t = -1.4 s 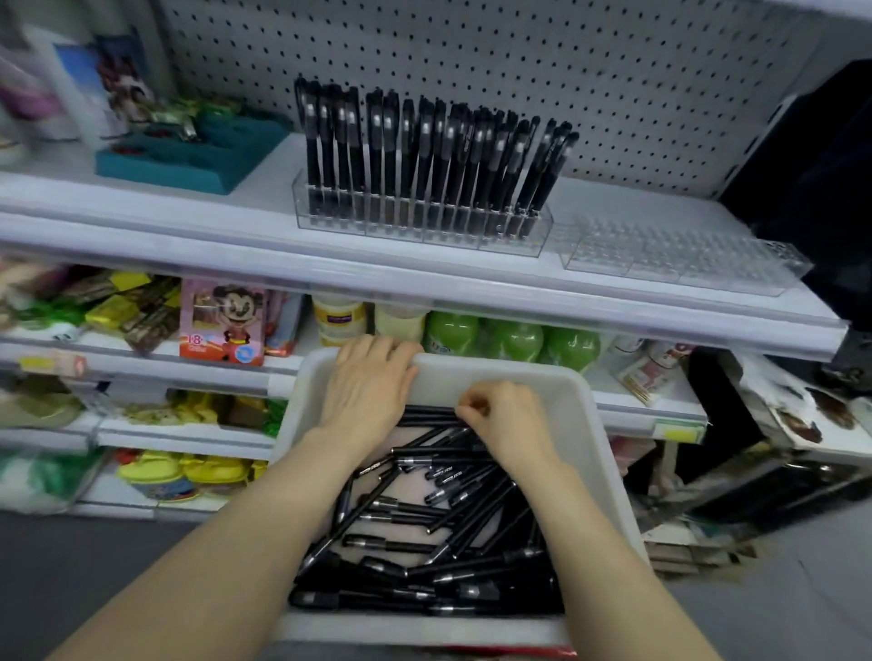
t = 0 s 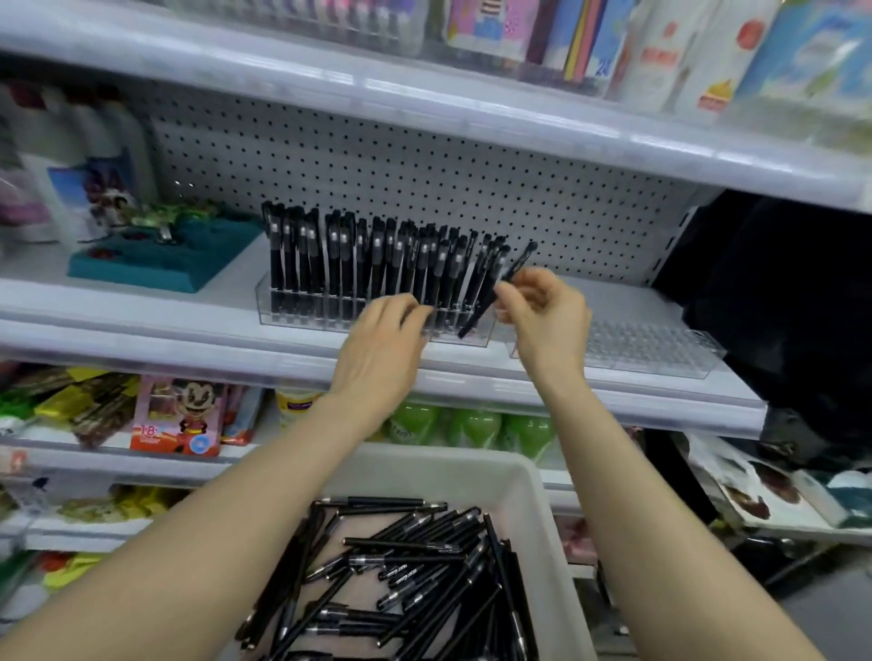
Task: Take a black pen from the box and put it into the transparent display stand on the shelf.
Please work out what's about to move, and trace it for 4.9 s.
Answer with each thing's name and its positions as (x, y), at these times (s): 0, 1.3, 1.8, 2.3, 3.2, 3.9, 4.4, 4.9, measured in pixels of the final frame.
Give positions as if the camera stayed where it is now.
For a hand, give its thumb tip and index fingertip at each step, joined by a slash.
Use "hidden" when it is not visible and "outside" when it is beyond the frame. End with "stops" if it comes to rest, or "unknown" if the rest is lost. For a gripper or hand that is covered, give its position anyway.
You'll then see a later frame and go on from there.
black pen: (371, 502) (371, 502) (385, 503) (391, 518) (513, 283) (488, 269) stops
left hand: (419, 338)/(423, 301) (377, 403)/(385, 381) (363, 455)/(362, 444) (363, 455)/(367, 442) (413, 340)/(410, 302) (404, 335)/(402, 303) (373, 407)/(384, 383) (357, 467)/(363, 438)
right hand: (499, 284)/(503, 283) (458, 337)/(457, 333) (411, 499)/(410, 500) (418, 526)/(422, 516) (513, 287)/(513, 290) (477, 291)/(481, 292) (470, 332)/(473, 321) (394, 525)/(377, 507)

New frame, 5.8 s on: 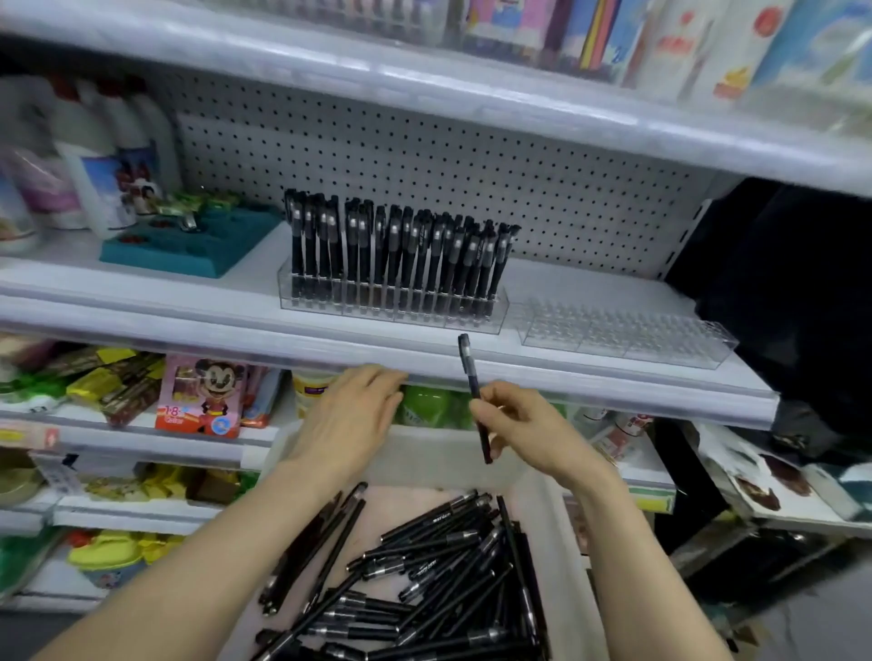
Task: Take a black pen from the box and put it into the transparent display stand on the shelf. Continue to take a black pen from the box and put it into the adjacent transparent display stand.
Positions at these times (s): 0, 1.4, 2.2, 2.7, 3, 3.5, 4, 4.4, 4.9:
black pen: (474, 397) (504, 261) (504, 268) (504, 268) (504, 268) (504, 268) (504, 268) hidden hidden
black pen: hidden hidden hidden hidden hidden (439, 489) (531, 364) (610, 248) (562, 255)
left hand: (395, 395)/(401, 374) (413, 326)/(424, 291) (378, 446)/(385, 414) (358, 427)/(358, 420) (357, 426)/(359, 416) (406, 433)/(412, 418) (452, 392)/(461, 365) (503, 354)/(534, 313) (512, 348)/(537, 310)
right hand: (472, 407)/(479, 418) (503, 281)/(505, 289) (393, 493)/(393, 490) (321, 551)/(299, 509) (377, 532)/(345, 514) (448, 497)/(435, 483) (533, 377)/(526, 374) (611, 253)/(608, 254) (560, 261)/(559, 261)

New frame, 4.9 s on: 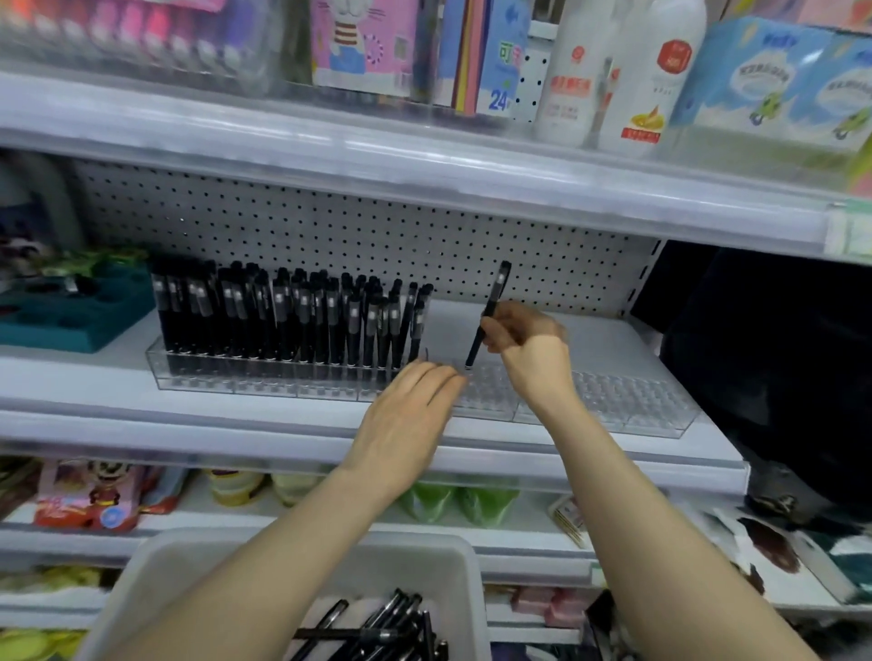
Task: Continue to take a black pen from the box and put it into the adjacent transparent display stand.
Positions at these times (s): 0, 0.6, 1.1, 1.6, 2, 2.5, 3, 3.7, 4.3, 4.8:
black pen: (488, 313) (458, 334) stops
black pen: (346, 634) (346, 634) (346, 634) (324, 631) (346, 604) (427, 474) (505, 307) (474, 329) (469, 337) (469, 337)
left hand: (435, 423)/(461, 378) (417, 407)/(437, 374) (398, 438)/(410, 396) (299, 567)/(311, 523) (300, 573)/(316, 529) (391, 518)/(389, 502) (407, 428)/(440, 375) (418, 421)/(445, 372) (311, 552)/(316, 520) (299, 554)/(321, 520)
right hand: (485, 321)/(486, 319) (455, 345)/(458, 347) (476, 358)/(480, 335) (348, 618)/(350, 614) (347, 628)/(353, 616) (409, 498)/(414, 493) (505, 310)/(505, 307) (470, 343)/(473, 339) (370, 526)/(364, 520) (330, 633)/(320, 611)

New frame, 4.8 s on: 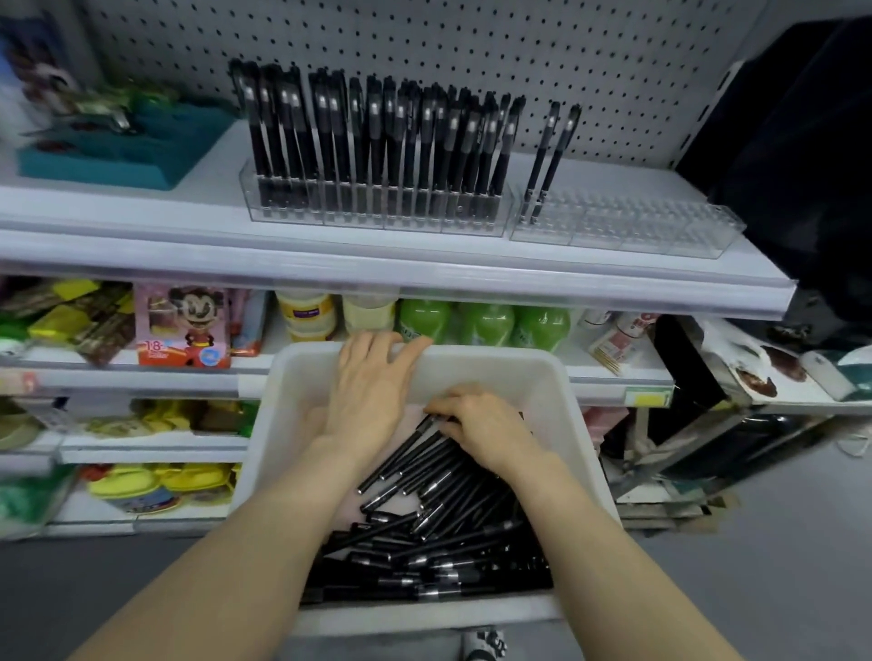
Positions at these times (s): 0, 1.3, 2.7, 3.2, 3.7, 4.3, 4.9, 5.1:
black pen: (398, 454) (637, 180) (568, 162) stops
black pen: hidden hidden (414, 453) (414, 453) (438, 429) (517, 274) (639, 118) (590, 149)
left hand: (406, 362)/(420, 336) (529, 253)/(540, 214) (475, 286)/(481, 261) (412, 373)/(417, 341) (413, 372)/(423, 340) (495, 309)/(487, 313) (510, 252)/(538, 204) (502, 258)/(539, 203)
right hand: (436, 422)/(422, 410) (626, 186)/(625, 184) (566, 222)/(565, 202) (452, 415)/(442, 403) (453, 432)/(451, 423) (504, 300)/(506, 289) (639, 123)/(629, 132) (592, 155)/(589, 157)

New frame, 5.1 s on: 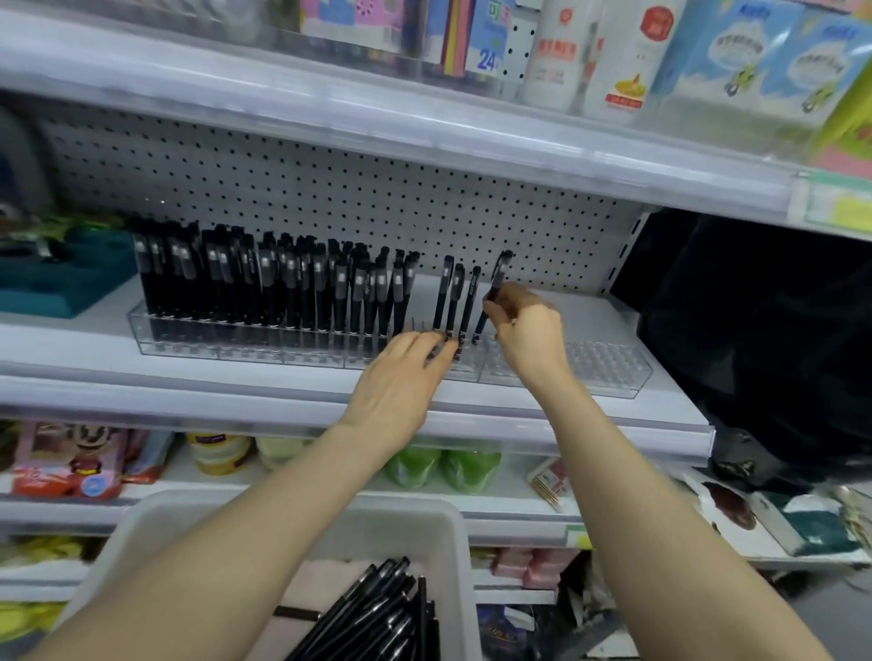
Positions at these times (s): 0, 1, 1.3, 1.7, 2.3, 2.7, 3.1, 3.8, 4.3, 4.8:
black pen: hidden hidden (310, 637) (302, 647) (310, 535) (370, 484) (532, 333) (499, 302) stops
left hand: (406, 396)/(442, 344) (365, 430)/(375, 395) (294, 519)/(302, 484) (294, 531)/(305, 486) (308, 529)/(317, 497) (343, 505)/(340, 502) (435, 393)/(446, 346) (432, 392)/(452, 343) (407, 411)/(419, 364) (319, 541)/(325, 489)
right hand: (491, 301)/(491, 302) (471, 351)/(482, 331) (369, 496)/(364, 496) (342, 602)/(345, 582) (324, 536)/(328, 535) (360, 492)/(361, 477) (533, 328)/(528, 331) (493, 311)/(495, 314) (502, 320)/(519, 299) (367, 489)/(365, 494)

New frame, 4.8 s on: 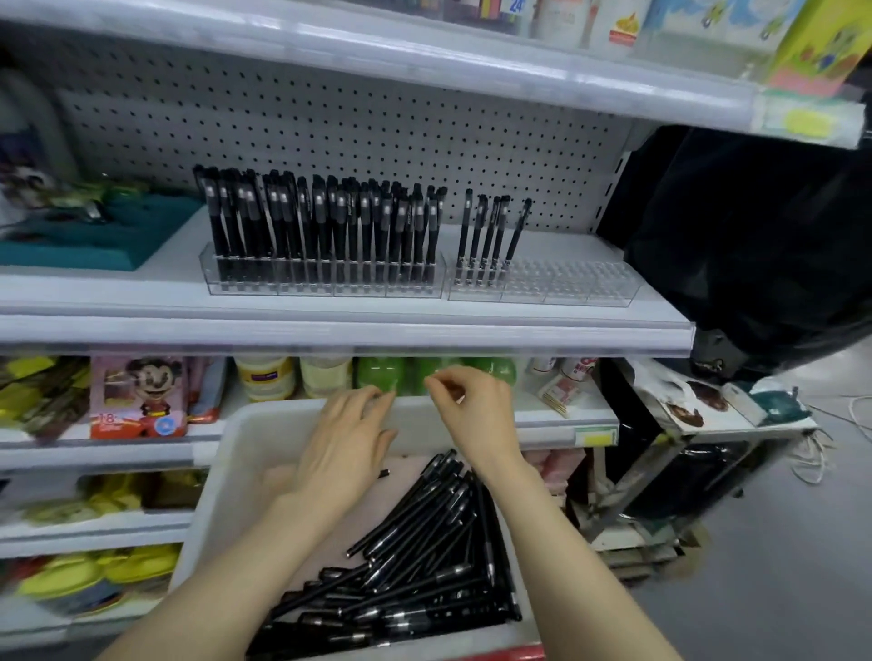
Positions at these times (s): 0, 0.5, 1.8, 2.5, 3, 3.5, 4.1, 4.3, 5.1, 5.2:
black pen: hidden (408, 504) (429, 401) (576, 212) (527, 227) (528, 230) (521, 237) stops
black pen: hidden hidden (377, 489) (377, 489) (377, 489) (377, 489) (377, 489) (377, 489) (430, 394) (446, 369)
left hand: (387, 434)/(386, 393) (379, 444)/(387, 396) (416, 407)/(404, 400) (470, 291)/(482, 250) (454, 304)/(475, 266) (461, 308)/(474, 262) (371, 417)/(372, 391) (362, 438)/(369, 396) (397, 423)/(387, 425) (416, 408)/(402, 416)
right hand: (429, 379)/(426, 386) (422, 471)/(441, 459) (438, 403)/(432, 397) (570, 229)/(568, 224) (521, 248)/(521, 249) (521, 253)/(525, 251) (434, 388)/(427, 387) (411, 453)/(405, 449) (452, 382)/(459, 367) (455, 367)/(460, 359)

